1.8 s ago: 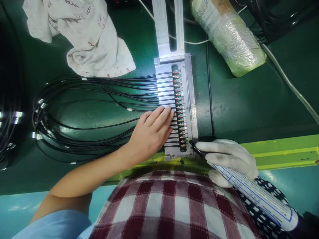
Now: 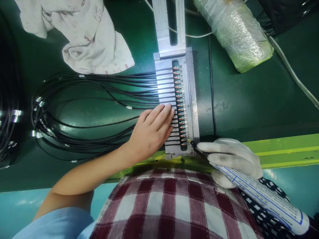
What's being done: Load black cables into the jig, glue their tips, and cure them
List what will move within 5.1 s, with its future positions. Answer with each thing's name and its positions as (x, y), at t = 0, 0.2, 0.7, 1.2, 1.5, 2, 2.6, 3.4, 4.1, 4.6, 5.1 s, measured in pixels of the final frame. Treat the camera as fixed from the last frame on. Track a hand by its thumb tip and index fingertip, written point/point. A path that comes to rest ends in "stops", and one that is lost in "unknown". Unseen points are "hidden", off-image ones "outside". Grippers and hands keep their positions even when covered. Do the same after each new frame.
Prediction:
glue syringe: (256, 193) (255, 192) (254, 190) (253, 199) (254, 200) (253, 196) (254, 198) (254, 198) (258, 207) (252, 205) (253, 206)
right hand: (209, 164)/(209, 160) (210, 164)/(209, 159) (210, 162)/(209, 158) (208, 167)/(209, 166) (209, 168)/(209, 166) (210, 169)/(210, 163) (207, 168)/(210, 163) (209, 167)/(210, 165) (214, 175)/(213, 170) (209, 173)/(210, 171) (209, 172)/(210, 172)

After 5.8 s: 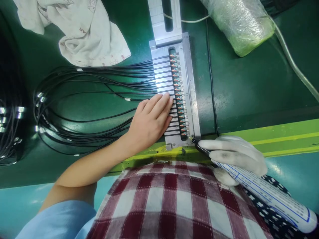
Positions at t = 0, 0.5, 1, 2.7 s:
plastic-wrapped syringe sleeve: (239, 19) (239, 19) (239, 19) (192, 76)
left hand: (170, 116)/(173, 100) (169, 116)/(172, 99) (174, 113)/(179, 94) (158, 133)/(174, 125)

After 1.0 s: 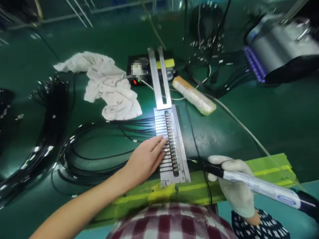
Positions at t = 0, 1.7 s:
plastic-wrapped syringe sleeve: (194, 96) (179, 124)
left hand: (167, 149)/(170, 137) (156, 159)/(166, 157)

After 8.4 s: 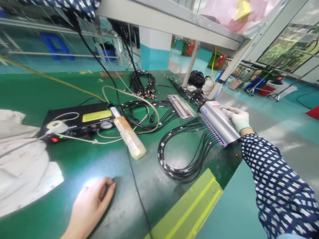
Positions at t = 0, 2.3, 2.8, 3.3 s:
metal jig with sliding cover: (180, 106) hidden hidden outside
looped black cable bundle: (145, 114) hidden (143, 226) outside
left hand: (115, 186)/(109, 187) (137, 171)/(143, 152) outside unknown

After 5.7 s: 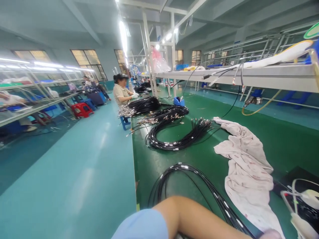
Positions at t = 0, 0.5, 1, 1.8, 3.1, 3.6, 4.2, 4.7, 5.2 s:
looped black cable bundle: hidden (198, 211) outside outside (195, 232) (205, 226) (203, 219) (213, 225) (210, 214)

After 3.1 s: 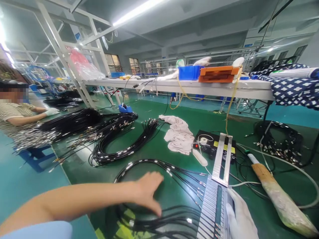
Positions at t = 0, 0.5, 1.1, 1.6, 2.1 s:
metal jig with sliding cover: (214, 209) (215, 217) (216, 228) (213, 226) (212, 226)
looped black cable bundle: (157, 199) (161, 189) (158, 184) (164, 182) (163, 179)
left hand: (158, 210)/(162, 180) outside/(150, 225) (163, 200)/(152, 206) (163, 194)/(151, 200) (160, 191)/(149, 195)

